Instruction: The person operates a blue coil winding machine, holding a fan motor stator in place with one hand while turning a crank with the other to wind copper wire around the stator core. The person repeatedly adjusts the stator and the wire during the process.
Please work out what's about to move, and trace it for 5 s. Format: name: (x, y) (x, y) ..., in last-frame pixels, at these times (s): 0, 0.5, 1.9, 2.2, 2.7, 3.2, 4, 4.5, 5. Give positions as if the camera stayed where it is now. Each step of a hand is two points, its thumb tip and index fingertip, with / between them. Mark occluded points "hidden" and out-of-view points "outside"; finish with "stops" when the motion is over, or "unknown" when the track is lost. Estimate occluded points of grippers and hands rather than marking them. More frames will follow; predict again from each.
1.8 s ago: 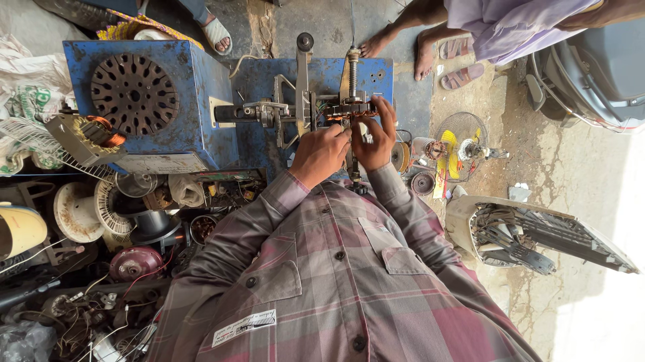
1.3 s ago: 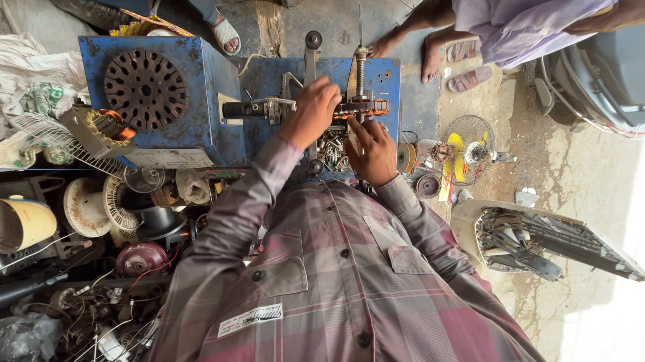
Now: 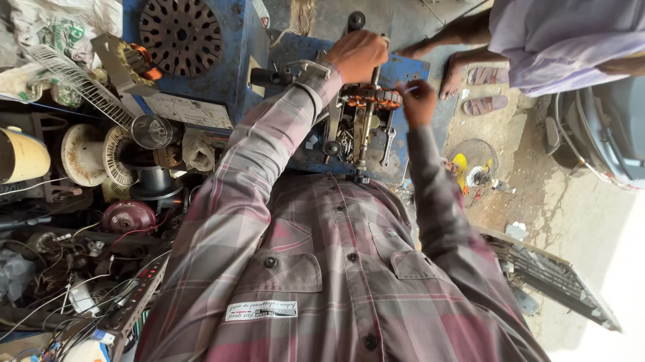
round fan motor stator with copper windings: (372, 98) (365, 91) (352, 100) (350, 99) (351, 100) (353, 97) stops
left hand: (370, 50)/(371, 57) (378, 52)/(377, 58) (75, 53)/(87, 60) (105, 106)/(67, 113) (261, 139)/(269, 144) (264, 140)/(271, 148) (86, 59)/(97, 50) (88, 60)/(98, 46) (91, 58)/(104, 43)
right hand: (393, 82)/(401, 78) (373, 92)/(367, 86) (369, 60)/(359, 69) (349, 68)/(356, 66) (344, 75)/(355, 62) (348, 72)/(358, 62) stops

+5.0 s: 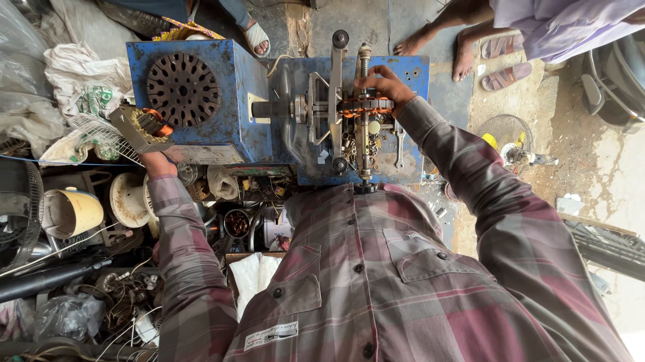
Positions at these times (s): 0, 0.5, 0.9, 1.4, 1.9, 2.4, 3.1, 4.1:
left hand: (126, 124)/(134, 106) (126, 120)/(136, 100) (128, 120)/(139, 102) (130, 119)/(141, 104) (120, 143)/(129, 131) (109, 158)/(118, 144) (126, 114)/(142, 99) (125, 108)/(142, 91)

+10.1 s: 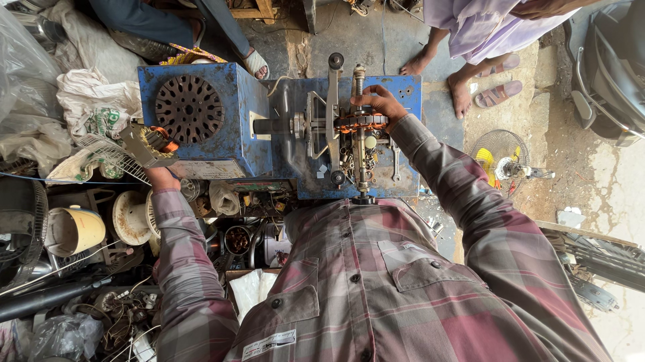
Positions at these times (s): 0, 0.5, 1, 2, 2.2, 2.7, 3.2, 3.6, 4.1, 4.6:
right hand: (352, 100)/(360, 90) (352, 100)/(360, 90) (352, 100)/(360, 90) (353, 99)/(360, 89) (353, 100)/(359, 86) (352, 99)/(357, 87) (353, 99)/(357, 88) (354, 99)/(359, 87) (357, 98)/(361, 87) (364, 98)/(377, 84)

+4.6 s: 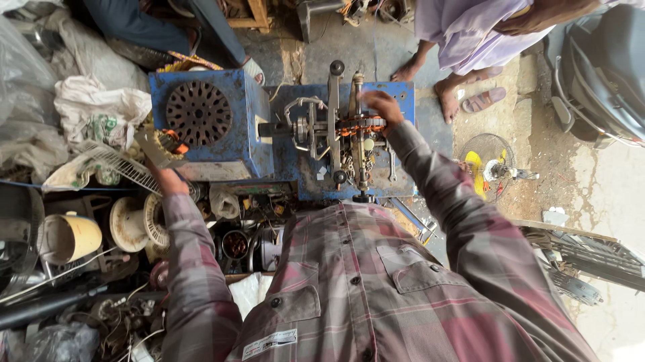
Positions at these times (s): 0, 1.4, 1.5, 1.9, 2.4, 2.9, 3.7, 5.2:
round fan motor stator with copper windings: (361, 126) (381, 124) (383, 124) (381, 124) (379, 127) (378, 126) (372, 123) (365, 125)
left hand: (148, 142)/(159, 132) (377, 165)/(376, 157) (374, 161)/(374, 154) (373, 114)/(364, 114) (370, 113)/(367, 106) (368, 84)/(359, 92) (359, 71)/(359, 72) (138, 136)/(150, 123)
right hand: (359, 101)/(370, 88) (391, 139)/(389, 130) (390, 141)/(386, 131) (370, 154)/(375, 131) (371, 160)/(377, 136) (402, 115)/(397, 114) (382, 108)/(393, 110) (380, 80)/(364, 93)

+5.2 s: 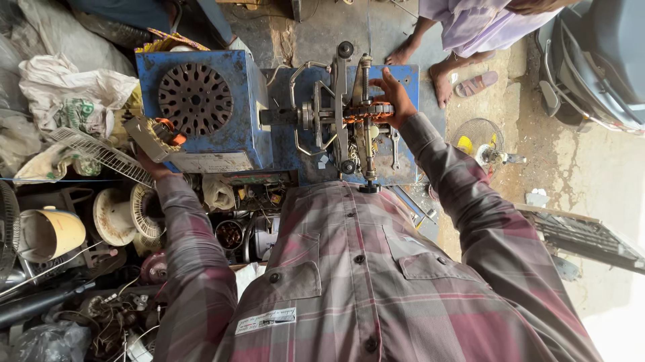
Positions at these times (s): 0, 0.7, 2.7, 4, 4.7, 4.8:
left hand: (130, 124)/(142, 110) (215, 180)/(208, 174) (179, 172)/(174, 171) (111, 145)/(134, 116) (118, 129)/(138, 105) (120, 129)/(139, 106)
right hand: (386, 65)/(367, 79) (362, 72)/(359, 76) (356, 87)/(357, 77) (364, 89)/(365, 79) stops

